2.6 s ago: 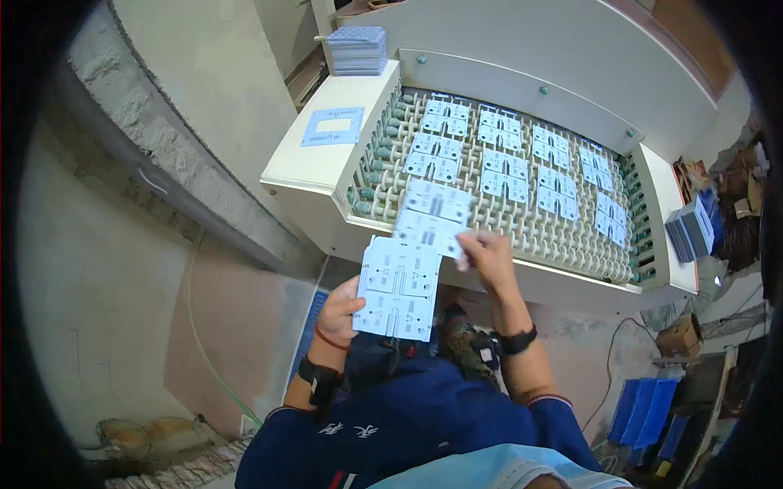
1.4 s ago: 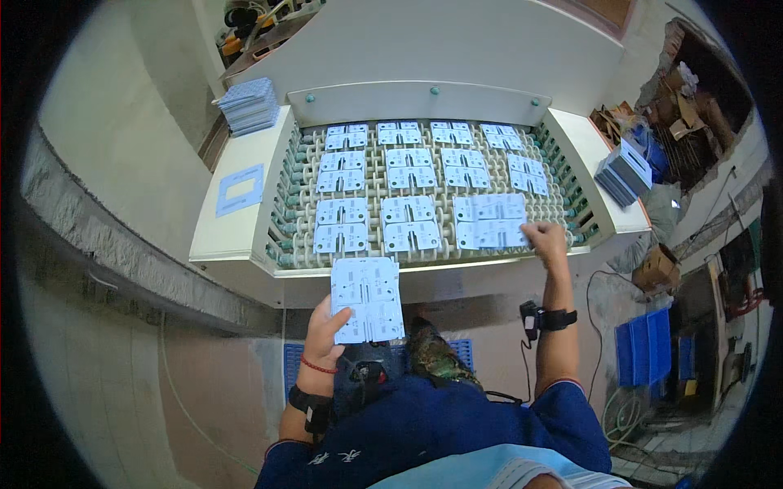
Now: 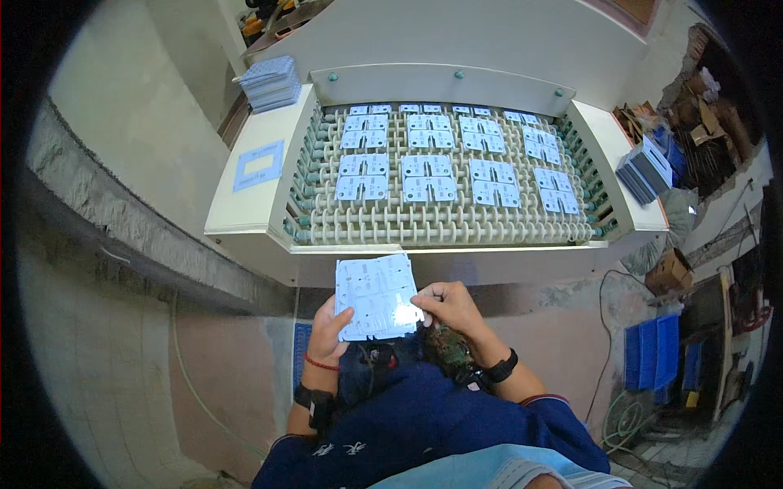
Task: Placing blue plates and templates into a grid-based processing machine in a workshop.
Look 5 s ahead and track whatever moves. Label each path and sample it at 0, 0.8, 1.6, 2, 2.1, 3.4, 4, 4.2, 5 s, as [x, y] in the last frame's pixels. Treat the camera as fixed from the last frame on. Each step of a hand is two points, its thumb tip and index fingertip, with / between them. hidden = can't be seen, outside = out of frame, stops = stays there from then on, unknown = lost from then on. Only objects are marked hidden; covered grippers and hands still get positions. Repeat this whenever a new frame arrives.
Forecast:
stack of blue plates: [376, 297] [344, 300] [351, 290] [370, 293] [376, 289] [385, 275] [380, 277] [376, 277] [343, 295]
blue plate: hidden [342, 223] [347, 141] stops
blue plate: hidden hidden [486, 209] [482, 156] stops
blue plate: hidden hidden hidden [569, 210] [535, 165] stops
left hand: [353, 314]/[359, 292] [322, 316]/[326, 296] [337, 303]/[342, 285] [340, 312]/[356, 284] [350, 308]/[362, 280] [371, 291]/[369, 273] [372, 296]/[364, 276] [369, 296]/[359, 278] [333, 315]/[327, 300]
right hand: [417, 303]/[419, 308] [386, 233]/[387, 242] [516, 217]/[520, 227] [583, 221]/[588, 224] [575, 218]/[580, 217] [428, 283]/[424, 291] [426, 288]/[429, 289] [421, 289]/[425, 292] [382, 209]/[390, 220]

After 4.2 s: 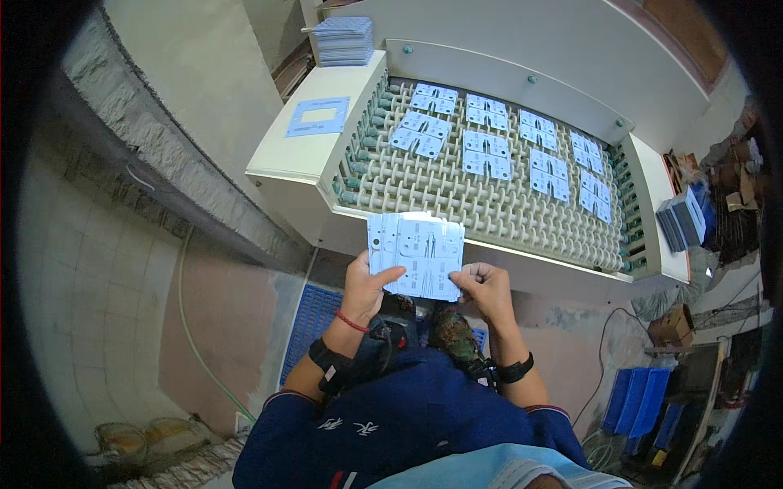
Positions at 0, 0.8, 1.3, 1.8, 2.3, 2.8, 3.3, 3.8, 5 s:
stack of blue plates: [415, 256] [375, 266] [408, 260] [445, 229] [447, 240] hidden hidden hidden hidden
blue plate: hidden [398, 183] [415, 160] [415, 160] [415, 160] [415, 160] [415, 160] [415, 160] hidden
blue plate: hidden hidden [543, 204] [553, 183] [553, 183] [553, 183] [553, 183] [553, 183] hidden
blue plate: hidden hidden hidden [579, 208] [601, 202] [601, 202] [601, 202] [601, 202] hidden
blue plate: hidden hidden hidden hidden hidden [409, 201] [411, 195] [422, 182] [422, 182]
blue plate: hidden hidden hidden hidden hidden [476, 222] [485, 205] stops
left hand: [403, 272]/[397, 253] [360, 284]/[357, 268] [389, 276]/[389, 257] [433, 246]/[431, 230] [411, 237]/[428, 234] [398, 203]/[388, 189] [403, 216]/[406, 195] [429, 228]/[443, 200] [653, 281]/[660, 278]
right hand: [456, 278]/[459, 281] [435, 190]/[439, 203] [570, 220]/[575, 228] [596, 227]/[590, 231] [514, 257]/[514, 254] [505, 239]/[500, 248] [574, 248]/[582, 247] [553, 343]/[554, 345] [592, 393]/[588, 398]

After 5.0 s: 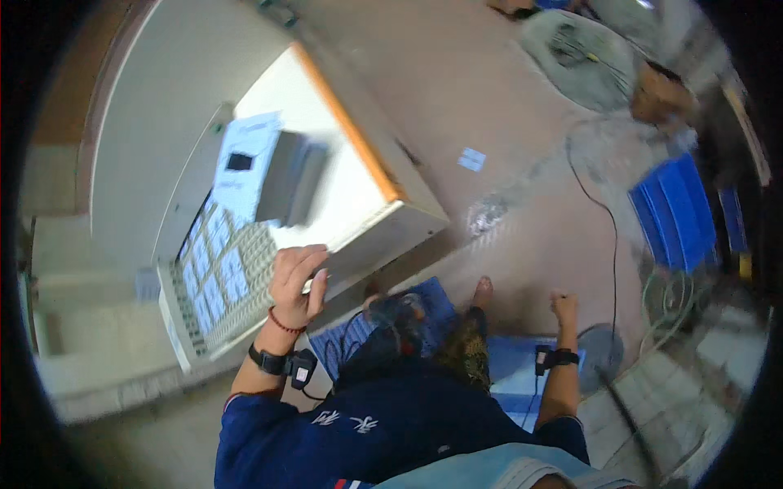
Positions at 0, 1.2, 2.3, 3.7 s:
blue plate: [471, 159] [471, 159] [494, 210] [252, 227]
left hand: [319, 273]/[325, 259] [331, 359]/[332, 356] [350, 389]/[344, 380] [283, 424]/[280, 418]
right hand: [554, 292]/[554, 301] [497, 164]/[504, 161] [510, 213]/[513, 209] [266, 252]/[263, 219]

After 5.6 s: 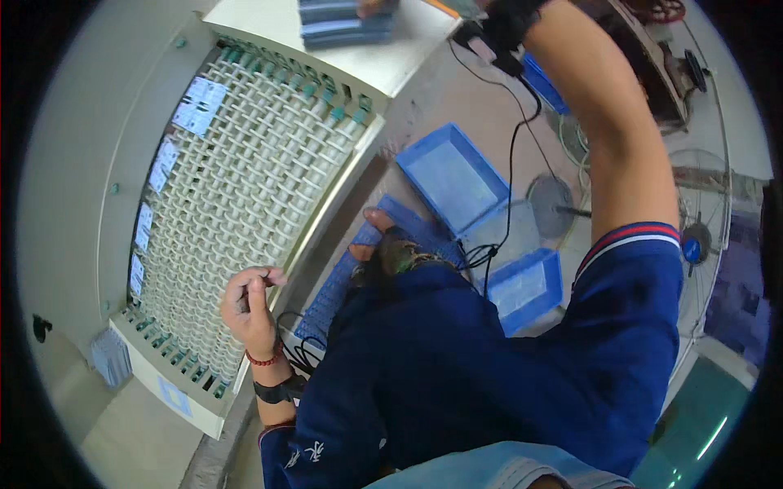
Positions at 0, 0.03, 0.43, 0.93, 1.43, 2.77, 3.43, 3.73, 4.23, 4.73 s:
stack of blue cutout templates: [349, 15] [349, 12] outside [221, 318] [228, 381] [227, 350] [232, 349] [239, 375] [235, 365] [230, 367]
blue cutout template: hidden hidden hidden hidden [183, 353] [128, 348] stops
blue cutout template: hidden hidden hidden hidden hidden [193, 254] [128, 266] stops
blue cutout template: hidden hidden hidden hidden hidden hidden [228, 146] [120, 249] stops
blue cutout template: hidden hidden hidden hidden hidden hidden hidden [202, 324] [174, 374] [174, 374]
left hand: [251, 283]/[260, 276] [252, 281]/[261, 275] [260, 289]/[250, 267] [226, 335]/[220, 310] [235, 395]/[225, 375] [233, 367]/[224, 347] [238, 375]/[234, 348] [248, 395]/[238, 376] [242, 381]/[234, 368] [237, 384]/[234, 369]
right hand: [374, 9]/outside [378, 7]/outside [334, 86]/outside [245, 332]/[224, 280] [224, 276]/[232, 279] [229, 217]/[234, 199] [289, 92]/[298, 98] [250, 253]/[256, 253] [238, 339]/[248, 336] [253, 215]/[267, 213]

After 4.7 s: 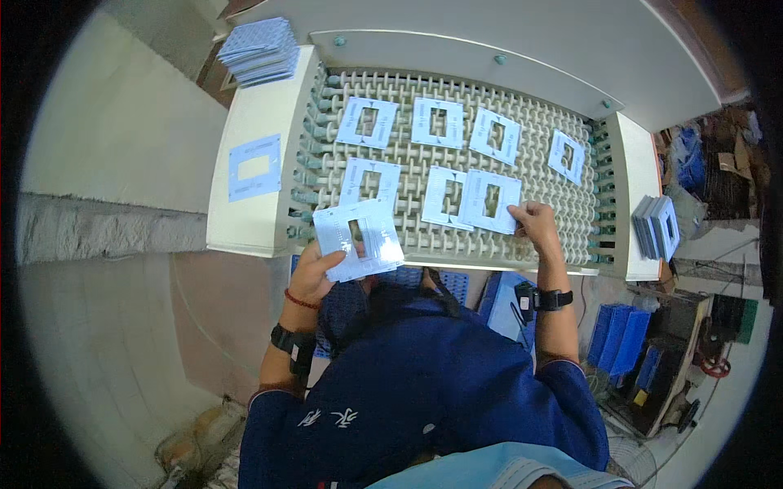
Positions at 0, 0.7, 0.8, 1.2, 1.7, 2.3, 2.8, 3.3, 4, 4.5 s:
stack of blue cutout templates: [358, 240] [380, 238] [386, 241] [337, 261] [352, 256] [386, 250] [364, 251] [354, 258] [350, 252] [339, 270]
blue cutout template: [491, 200] [520, 135] stops
blue cutout template: hidden hidden hidden [437, 214] [379, 195] [379, 195] [379, 195] [367, 181] [378, 109] [378, 109]
blue cutout template: hidden hidden hidden hidden [421, 224] [449, 195] stops
blue cutout template: hidden hidden hidden hidden hidden [526, 217] [556, 211] stops
blue cutout template: hidden hidden hidden hidden hidden hidden hidden hidden [445, 227] [419, 226]
left hand: [344, 255]/[353, 244] [369, 253]/[370, 234] [373, 255]/[375, 237] [324, 292]/[336, 272] [338, 275]/[345, 261] [372, 265]/[382, 259] [350, 268]/[357, 260] [342, 274]/[347, 259] [343, 275]/[354, 259] [323, 291]/[336, 278]
right hand: [513, 211]/[517, 223] [461, 242]/[461, 233] [433, 254]/[433, 254] [465, 230]/[465, 240] [464, 234]/[467, 241] [542, 232]/[541, 242] [525, 228]/[534, 219] [383, 216]/[384, 186] [467, 240]/[466, 248] [452, 229]/[450, 238]

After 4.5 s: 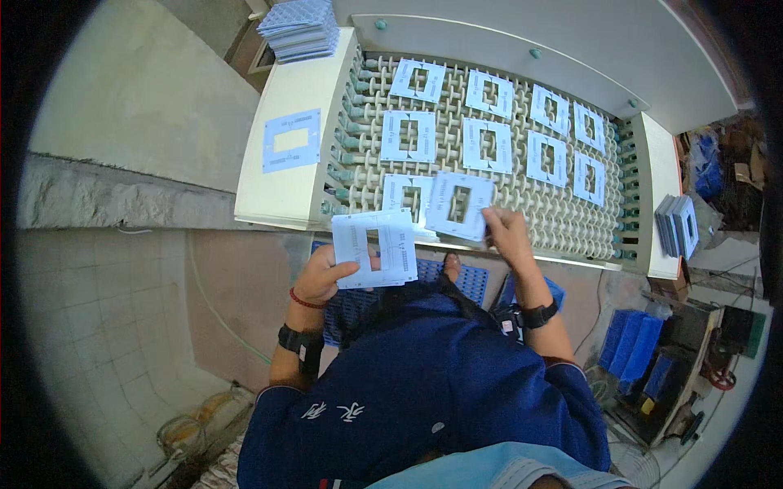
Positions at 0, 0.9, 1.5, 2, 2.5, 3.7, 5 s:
stack of blue cutout templates: [374, 248] [417, 234] [419, 243] [423, 235] [424, 234] hidden hidden
blue cutout template: [459, 205] [494, 177] stops
blue cutout template: hidden [521, 210] [594, 205] stops
blue cutout template: hidden hidden hidden hidden hidden [404, 182] [415, 153]
blue cutout template: hidden hidden hidden hidden hidden [605, 228] [510, 222]
blue cutout template: [291, 141] [291, 141] [291, 141] [291, 141] [291, 141] [291, 141] [384, 194]
left hand: [358, 268]/[370, 257] [407, 249]/[411, 240] [405, 262]/[412, 250] [399, 251]/[416, 240] [409, 245]/[418, 232] [422, 226]/[422, 183] [350, 228]/[366, 204]
right hand: [485, 214]/[482, 224] [540, 231]/[535, 235] [494, 252]/[495, 237] [458, 252]/[457, 256] [463, 247]/[465, 253] [621, 242]/[618, 244] [533, 242]/[530, 242]

